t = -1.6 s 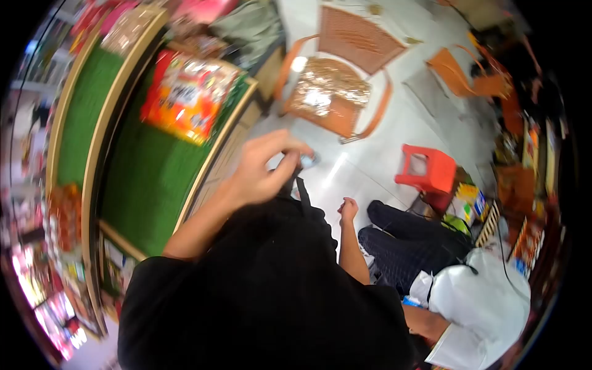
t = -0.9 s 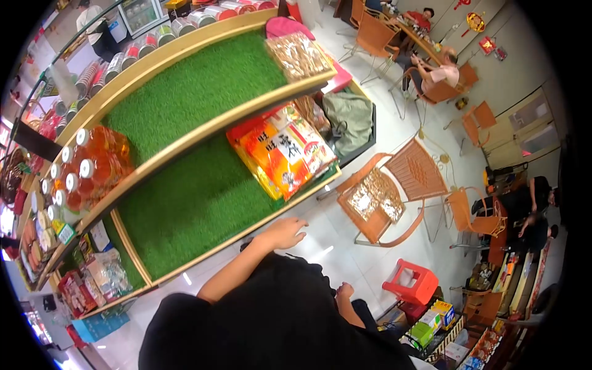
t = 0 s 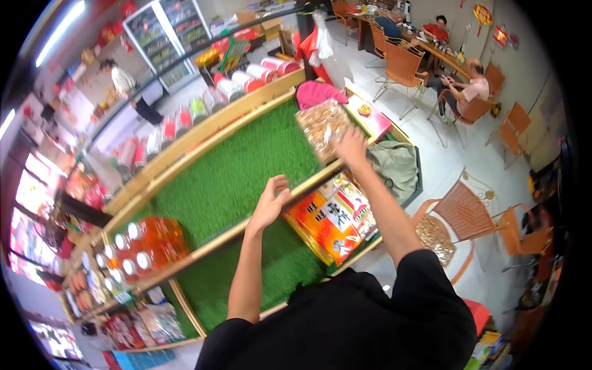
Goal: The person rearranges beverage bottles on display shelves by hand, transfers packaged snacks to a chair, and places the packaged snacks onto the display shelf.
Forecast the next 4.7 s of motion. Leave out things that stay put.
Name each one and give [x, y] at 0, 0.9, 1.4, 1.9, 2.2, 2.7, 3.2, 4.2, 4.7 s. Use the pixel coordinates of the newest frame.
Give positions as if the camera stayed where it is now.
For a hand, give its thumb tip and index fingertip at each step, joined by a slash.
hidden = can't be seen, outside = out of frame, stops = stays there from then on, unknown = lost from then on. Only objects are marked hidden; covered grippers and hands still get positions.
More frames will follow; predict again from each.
clear pack of golden-brown snacks with white label: [326, 129] [271, 165] [286, 263] [337, 283] [390, 323] [436, 321] [443, 349] [445, 272] [445, 273]
left hand: [287, 190]/[284, 178] [280, 189]/[243, 173] [265, 266]/[266, 254] [318, 273]/[320, 249] [363, 330]/[377, 295] [437, 308]/[440, 305] [441, 346]/[445, 340] [439, 267]/[436, 264] [433, 269]/[436, 262]
right hand: [339, 137]/[351, 128] [311, 186]/[306, 179] [309, 256]/[303, 251] [368, 283]/[348, 272] [402, 307]/[387, 294] [445, 312]/[441, 305] [441, 336]/[438, 327] [434, 281]/[425, 284] [427, 273]/[423, 274]

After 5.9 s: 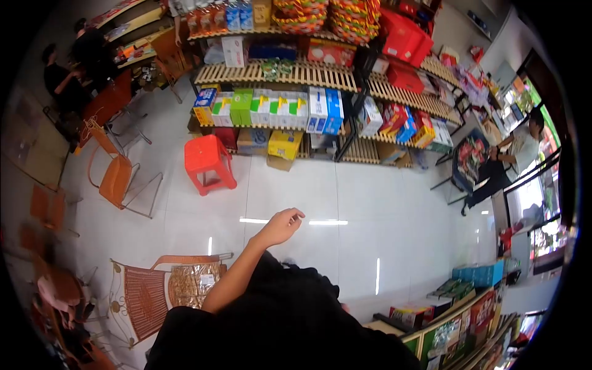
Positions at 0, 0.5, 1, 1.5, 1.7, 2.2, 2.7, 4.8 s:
right hand: [341, 304]/[340, 303] [362, 257]/[362, 255] [349, 268]/[347, 266] [353, 308]/[350, 306] [359, 320]/[356, 317] [368, 353]/[366, 352] [343, 356]/[339, 357] [355, 366]/[352, 364]

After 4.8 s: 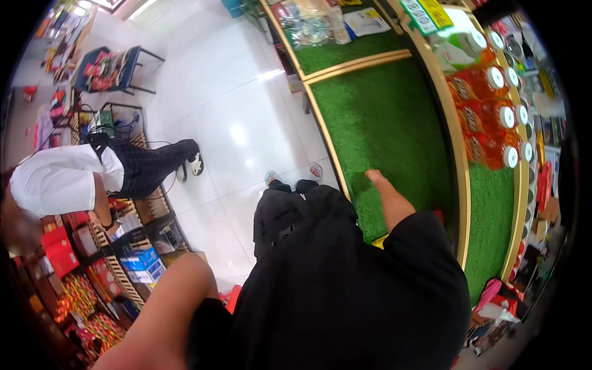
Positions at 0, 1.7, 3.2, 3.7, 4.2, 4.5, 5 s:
right hand: [364, 175]/[364, 173] [325, 168]/[326, 168] unknown

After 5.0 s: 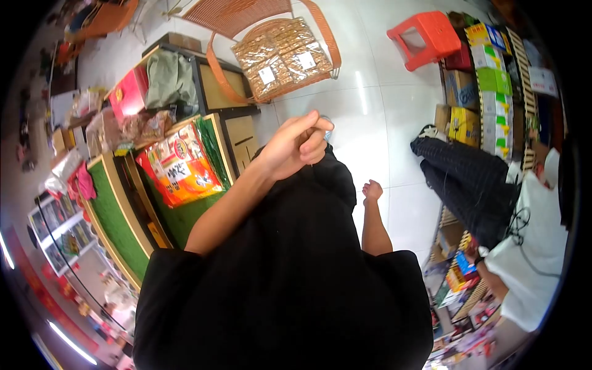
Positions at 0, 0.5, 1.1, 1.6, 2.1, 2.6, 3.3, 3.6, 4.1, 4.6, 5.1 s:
clear pack of golden-brown snacks with white label: [306, 63] [306, 63] [306, 63] [302, 59] [303, 63] [296, 69] [278, 72] [222, 77] [218, 246] [235, 284] [155, 301]
left hand: [312, 115]/[325, 127] [236, 87]/[248, 88] [256, 55]/[267, 60] [279, 63]/[278, 67] [292, 60]/[285, 61] [286, 60]/[292, 66] [269, 61]/[275, 59] [210, 84]/[209, 77] [217, 261]/[213, 244] [237, 289]/[233, 285] [175, 306]/[158, 308]
right hand: [371, 180]/[369, 179] [365, 108]/[362, 108] [345, 81]/[344, 85] [310, 46]/[322, 44] [313, 54]/[325, 51] [296, 58]/[301, 61] [286, 63]/[279, 71] [227, 67]/[223, 76] [217, 245]/[209, 237] [223, 281]/[227, 278] [153, 297]/[148, 288]

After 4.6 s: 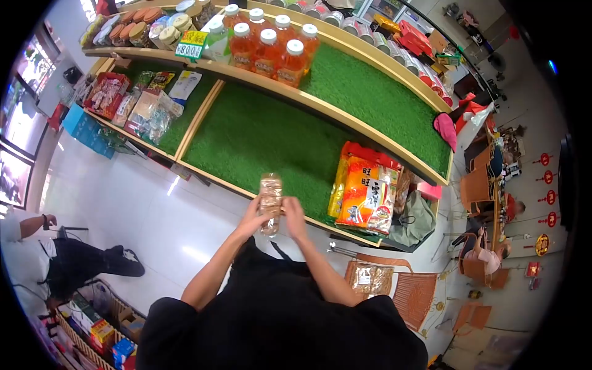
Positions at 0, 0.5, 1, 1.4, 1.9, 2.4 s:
clear pack of golden-brown snacks with white label: [270, 203] [346, 96] [334, 73] [331, 75] [330, 76] [337, 81]
left hand: [273, 216]/[268, 197] [326, 128]/[352, 109] [327, 95]/[340, 81] [323, 101]/[332, 87] [312, 104]/[328, 91] [306, 140]/[312, 128]
right hand: [289, 202]/[284, 201] [363, 117]/[362, 106] [347, 84]/[346, 85] [345, 90]/[356, 82] [343, 88]/[353, 78] [341, 225]/[341, 219]

